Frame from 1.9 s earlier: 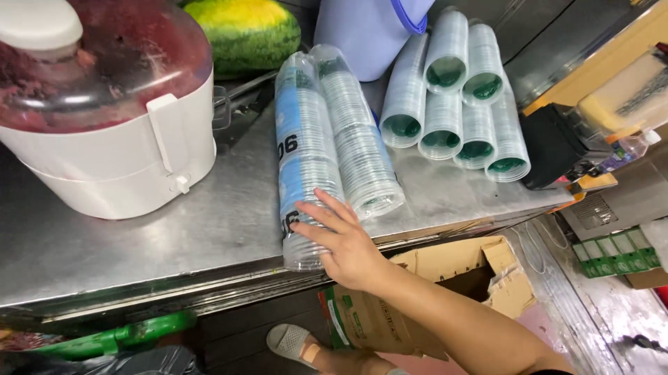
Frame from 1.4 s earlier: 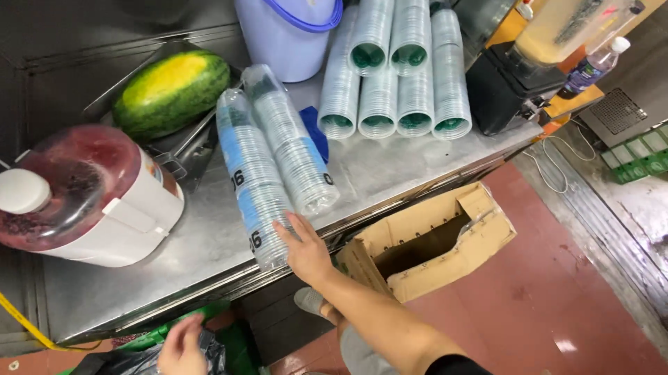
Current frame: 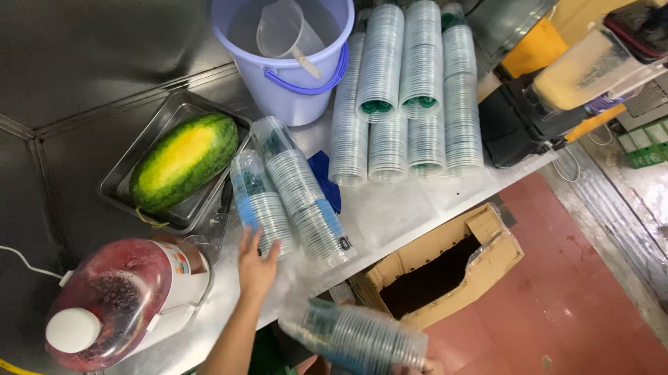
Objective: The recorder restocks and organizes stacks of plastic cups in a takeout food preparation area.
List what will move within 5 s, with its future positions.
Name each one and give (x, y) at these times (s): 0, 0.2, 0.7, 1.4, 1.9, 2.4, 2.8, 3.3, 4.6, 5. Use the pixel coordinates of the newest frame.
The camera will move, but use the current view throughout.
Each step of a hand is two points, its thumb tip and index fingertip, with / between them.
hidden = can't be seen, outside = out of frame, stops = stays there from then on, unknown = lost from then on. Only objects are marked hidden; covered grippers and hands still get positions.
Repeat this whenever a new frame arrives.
stack of clear plastic cups: hidden (373, 299) (357, 229) (376, 166) (391, 173) (437, 184) (435, 166) (436, 145) (434, 103) (434, 103)
stack of clear plastic cups: (261, 203) (285, 232) stops
crumpled clear and blue plastic wrappers: hidden hidden hidden hidden hidden hidden (332, 153) (315, 206) (311, 248) (254, 313)
left hand: (280, 240)/(258, 226) (298, 262)/(294, 248) (257, 171)/(260, 175) (255, 90)/(271, 111) (397, 90)/(383, 106) (544, 9)/(504, 50) (292, 152)/(289, 180) (283, 210)/(287, 233) (294, 253)/(279, 234) (238, 291)/(231, 287)

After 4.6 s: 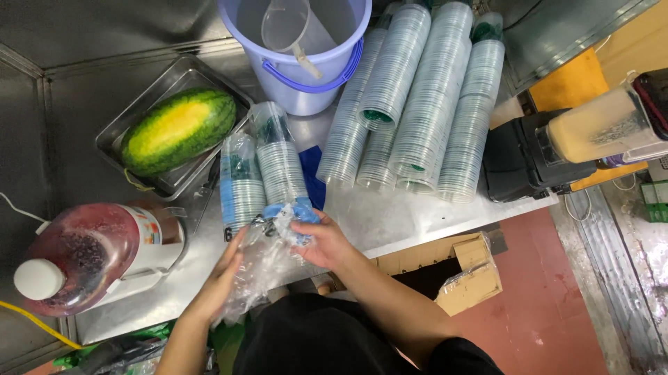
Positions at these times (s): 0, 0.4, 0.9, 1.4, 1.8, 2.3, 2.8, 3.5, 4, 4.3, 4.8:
stack of clear plastic cups: (241, 185) (241, 185) (241, 205) (340, 222) (375, 214) (363, 249) (316, 187) (330, 238) (336, 244) (373, 265) (367, 255)
crumpled clear and blue plastic wrappers: (266, 250) (207, 294) (200, 310) (259, 232) (272, 199) (249, 207) (199, 206) (249, 310) (256, 311) (265, 317) (271, 324)
left hand: (248, 252)/(241, 228) (196, 270)/(191, 265) (198, 259)/(200, 267) (271, 198)/(262, 166) (274, 157)/(271, 149) (287, 136)/(280, 138) (233, 123)/(226, 124) (342, 192)/(320, 195) (348, 194)/(327, 199) (355, 189)/(332, 201) (376, 184)/(350, 206)
right hand: (284, 235)/(279, 221) (244, 258)/(243, 253) (263, 228)/(264, 226) (416, 252)/(403, 231) (456, 268)/(425, 235) (439, 279)/(403, 207) (396, 246)/(394, 234) (381, 213)/(348, 209) (384, 230)/(353, 224) (387, 213)/(361, 215) (377, 199)/(347, 203)

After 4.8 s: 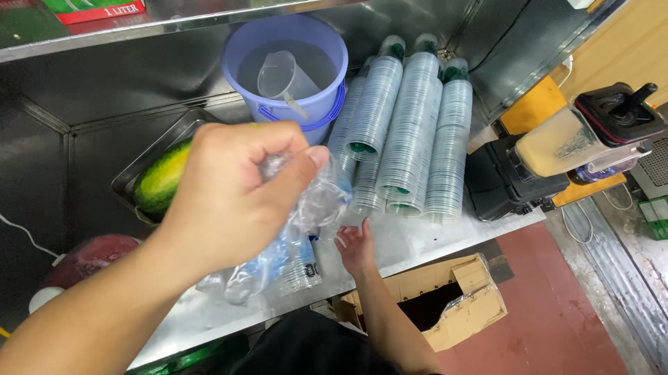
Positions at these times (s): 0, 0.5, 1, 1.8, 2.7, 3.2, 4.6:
stack of clear plastic cups: (318, 203) (288, 228) (332, 213) (359, 222) (351, 154) (357, 157) (357, 157)
stack of clear plastic cups: (297, 266) (297, 266) (297, 266) (297, 266) (297, 266) (270, 235) (377, 170)
crumpled clear and blue plastic wrappers: (254, 271) (208, 238) (245, 248) (238, 237) (203, 322) (241, 282) (294, 260)
left hand: (329, 162)/(314, 183) (270, 183)/(248, 149) (277, 213)/(261, 169) (209, 204)/(215, 204) (199, 295)/(198, 283) (260, 257)/(255, 238) (327, 221)/(320, 193)
right hand: (367, 220)/(340, 226) (353, 230)/(332, 226) (408, 238)/(392, 228) (377, 260)/(366, 256) (365, 198)/(345, 203) (312, 270)/(311, 263) (440, 287)/(440, 262)

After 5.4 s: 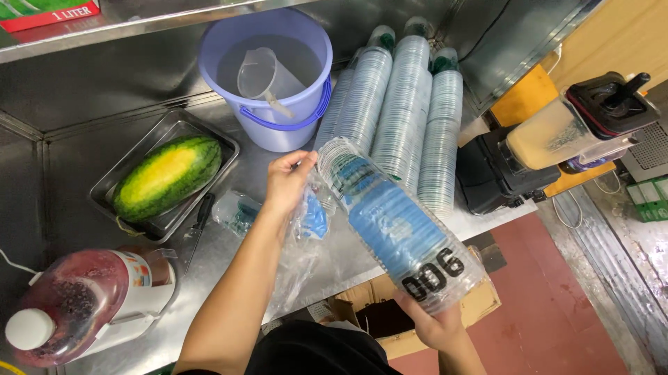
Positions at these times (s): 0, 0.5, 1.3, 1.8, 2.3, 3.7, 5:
stack of clear plastic cups: (397, 227) (378, 227) (333, 239) (309, 238) (296, 228) (262, 238) (267, 213)
crumpled clear and blue plastic wrappers: (303, 234) (268, 256) (199, 243) (232, 291) (204, 293) (229, 346) (219, 322)
left hand: (317, 156)/(319, 160) (308, 216)/(318, 181) (263, 203)/(264, 197) (256, 232)/(252, 224) (227, 233)/(218, 211) (217, 271)/(250, 262) (198, 248)/(236, 246)
right hand: (403, 296)/(404, 280) (432, 262)/(415, 230) (392, 232)/(367, 231) (364, 246)/(364, 257) (379, 234)/(376, 231) (345, 203)/(353, 204) (330, 162)/(332, 168)

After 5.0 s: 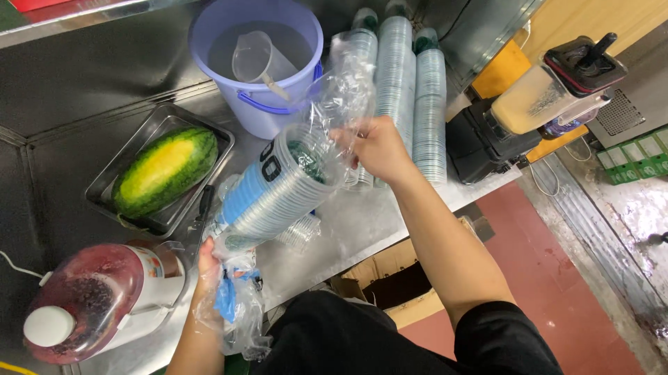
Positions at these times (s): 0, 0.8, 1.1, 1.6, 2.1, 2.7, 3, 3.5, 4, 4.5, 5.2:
stack of clear plastic cups: (277, 193) (268, 219) (269, 239) (263, 207) (262, 217) (244, 228) (208, 197) (257, 144) (291, 164) (365, 179) (422, 201)
crumpled clear and blue plastic wrappers: (235, 307) (132, 289) (149, 290) (237, 274) (244, 308) (208, 313) (191, 311) (217, 327) (263, 308) (274, 266) (327, 214)
left hand: (207, 236)/(243, 234) (254, 244)/(279, 195) (265, 257)/(270, 222) (214, 224)/(219, 223) (214, 242)/(224, 251) (134, 233)/(164, 250) (107, 219)/(137, 241) (206, 240)/(220, 254) (258, 238)/(282, 245) (269, 204)/(270, 194) (321, 163)/(323, 166)
right hand: (336, 136)/(338, 142) (293, 209)/(289, 203) (295, 208)/(290, 205) (320, 156)/(313, 154) (302, 193)/(294, 201) (316, 219)/(302, 232) (314, 233)/(295, 247) (296, 196)/(265, 192) (291, 220)/(296, 196) (458, 186)/(457, 167) (453, 237)/(447, 227)

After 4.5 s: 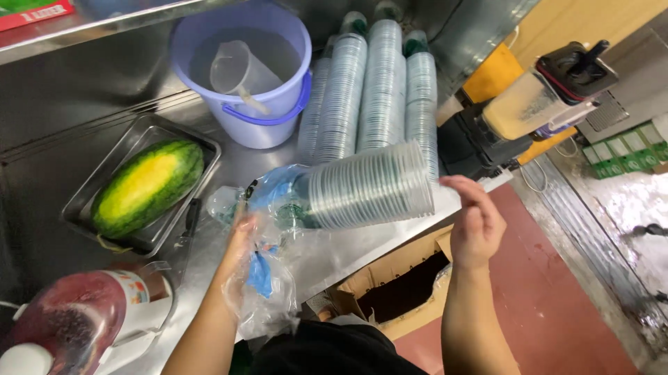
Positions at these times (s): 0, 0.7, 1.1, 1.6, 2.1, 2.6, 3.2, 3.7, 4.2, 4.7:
stack of clear plastic cups: (355, 190) (413, 214) (429, 141) (424, 145) stops
stack of clear plastic cups: (235, 206) (235, 206) (235, 206) (256, 227) (297, 267) (358, 255) (335, 262) (310, 245) (280, 214) (291, 200)
crumpled clear and blue plastic wrappers: (263, 281) (316, 226) (276, 260) (234, 342) (242, 316) (283, 277) (249, 292) (239, 307) (235, 298) (171, 311)
left hand: (255, 218)/(257, 206) (308, 174)/(311, 176) (255, 223)/(258, 219) (208, 314)/(204, 289) (239, 263)/(232, 243) (288, 230)/(286, 220) (276, 232)/(273, 239) (221, 252)/(226, 249) (246, 210)/(245, 215) (124, 182)/(137, 195)
right hand: (450, 200)/(448, 180) (446, 245)/(439, 234) (445, 171)/(430, 166) (298, 242)/(300, 246) (361, 282)/(351, 265) (409, 271)/(396, 259) (371, 310)/(349, 271) (374, 287)/(391, 276) (338, 214)/(331, 213) (392, 205)/(371, 196)

